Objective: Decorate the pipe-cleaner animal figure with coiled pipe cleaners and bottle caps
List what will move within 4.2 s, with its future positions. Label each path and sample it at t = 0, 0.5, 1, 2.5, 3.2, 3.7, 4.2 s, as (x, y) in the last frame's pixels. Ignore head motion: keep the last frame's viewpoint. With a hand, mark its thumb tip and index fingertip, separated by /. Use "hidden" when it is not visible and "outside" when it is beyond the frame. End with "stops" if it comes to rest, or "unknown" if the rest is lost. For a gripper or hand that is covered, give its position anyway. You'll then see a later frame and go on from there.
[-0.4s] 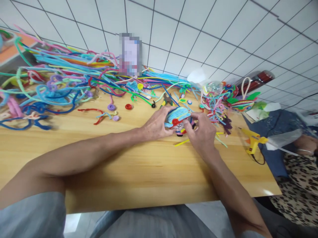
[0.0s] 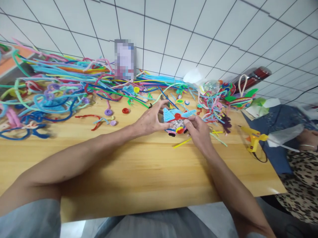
pipe-cleaner animal figure with blue ears: (177, 122) (177, 121) (177, 121) (175, 119) (175, 118) (174, 113) (170, 106)
left hand: (172, 126)/(171, 101) (173, 128)/(169, 114) (172, 127)/(169, 115) (168, 119)/(167, 114) (173, 130)/(169, 113) (169, 124)/(169, 107) (164, 113)/(165, 97)
right hand: (184, 120)/(185, 122) (185, 120)/(185, 122) (191, 126)/(190, 120) (181, 132)/(184, 119) (180, 131)/(184, 119) (179, 126)/(183, 113) (175, 115)/(178, 105)

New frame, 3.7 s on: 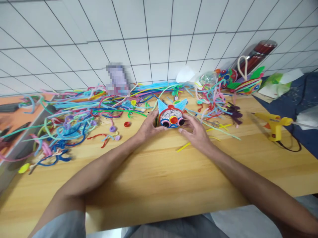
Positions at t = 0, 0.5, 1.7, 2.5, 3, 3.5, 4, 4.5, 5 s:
pipe-cleaner animal figure with blue ears: (171, 116) (166, 110) (166, 108) (166, 108) (166, 108) (166, 107) (166, 109) (166, 107) (167, 111)
left hand: (168, 129)/(165, 112) (161, 119)/(159, 103) (158, 101)/(158, 102) (156, 103)/(157, 102) (156, 98)/(156, 100) (156, 105)/(157, 101) (155, 104)/(157, 103) (153, 108)/(157, 105) (163, 126)/(156, 109)
right hand: (179, 129)/(180, 115) (173, 118)/(174, 108) (166, 116)/(170, 106) (166, 116)/(172, 103) (166, 116)/(172, 103) (166, 116)/(173, 101) (166, 116)/(172, 102) (166, 116)/(171, 102) (168, 118)/(172, 105)

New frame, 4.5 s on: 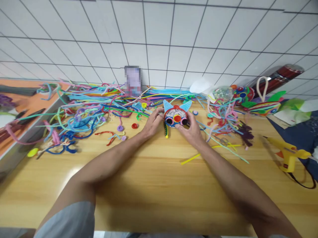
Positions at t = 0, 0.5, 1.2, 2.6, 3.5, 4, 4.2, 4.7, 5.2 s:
pipe-cleaner animal figure with blue ears: (176, 116) (177, 120) (178, 119) (177, 119) (177, 119) (176, 120) (176, 119) (176, 120) (177, 123)
left hand: (164, 115)/(167, 112) (170, 134)/(166, 115) (165, 134)/(167, 119) (170, 132)/(168, 116) stops
right hand: (175, 125)/(182, 111) (176, 127)/(182, 114) (176, 127)/(184, 114) (200, 115)/(200, 108) (203, 142)/(202, 144) (259, 139)/(263, 137) (247, 140)/(254, 134) (251, 141)/(250, 139) (235, 141)/(234, 140)

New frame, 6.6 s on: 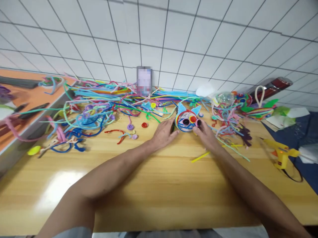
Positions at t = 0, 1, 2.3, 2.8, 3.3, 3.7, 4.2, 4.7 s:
pale pink pipe cleaner: (216, 135) (216, 135) (249, 133) (199, 152) (210, 149) (210, 152) (207, 144) (203, 146)
left hand: (179, 131)/(177, 117) (177, 126)/(172, 116) (175, 126)/(176, 117) (201, 156)/(198, 156) (197, 148)/(187, 154) (198, 154)/(187, 156) (191, 151)/(186, 156) (188, 149)/(184, 155)
right hand: (191, 127)/(193, 117) (238, 154)/(236, 152) (253, 124)/(252, 124) (206, 151)/(204, 152) (223, 153)/(219, 153) (225, 151)/(222, 152) (223, 140)/(221, 143) (219, 140)/(218, 146)

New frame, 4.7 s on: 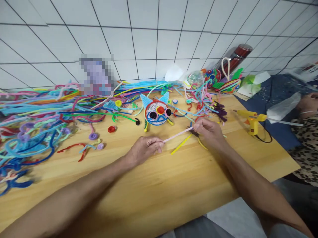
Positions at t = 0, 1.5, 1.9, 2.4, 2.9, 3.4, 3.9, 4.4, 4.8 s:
pale pink pipe cleaner: (177, 135) (181, 137) (180, 137) (182, 138) (181, 138) (185, 142) (172, 149) (178, 159) (173, 142)
left hand: (163, 143)/(162, 150) (175, 159)/(170, 163) (176, 161)/(171, 163) (175, 160)/(171, 159) (169, 152)/(166, 154) (169, 150)/(165, 153) (169, 154)/(167, 157) (171, 161)/(169, 164) (167, 149)/(162, 151)
right hand: (192, 124)/(194, 131) (197, 129)/(197, 134) (196, 130)/(197, 134) (197, 129)/(197, 133) (193, 125)/(195, 132) (187, 138)/(188, 127) (174, 150)/(172, 151) (180, 162)/(183, 170) (178, 148)/(178, 150)

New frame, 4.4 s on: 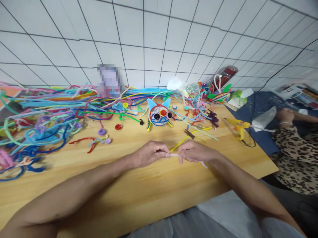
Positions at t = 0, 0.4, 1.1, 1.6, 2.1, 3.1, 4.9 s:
pale pink pipe cleaner: (176, 155) (172, 141) (175, 140) (177, 143) (169, 144) (171, 144) (173, 137)
left hand: (171, 155)/(168, 159) (168, 144)/(163, 147) (166, 144)/(159, 145) (165, 144)/(160, 145) (169, 144)/(162, 147) (170, 146)/(168, 152) (167, 138)/(166, 143)
right hand: (179, 154)/(180, 164) (177, 144)/(176, 147) (185, 140)/(183, 147) (188, 141)/(187, 148) (172, 145)/(170, 144) (174, 143)/(175, 146) unknown

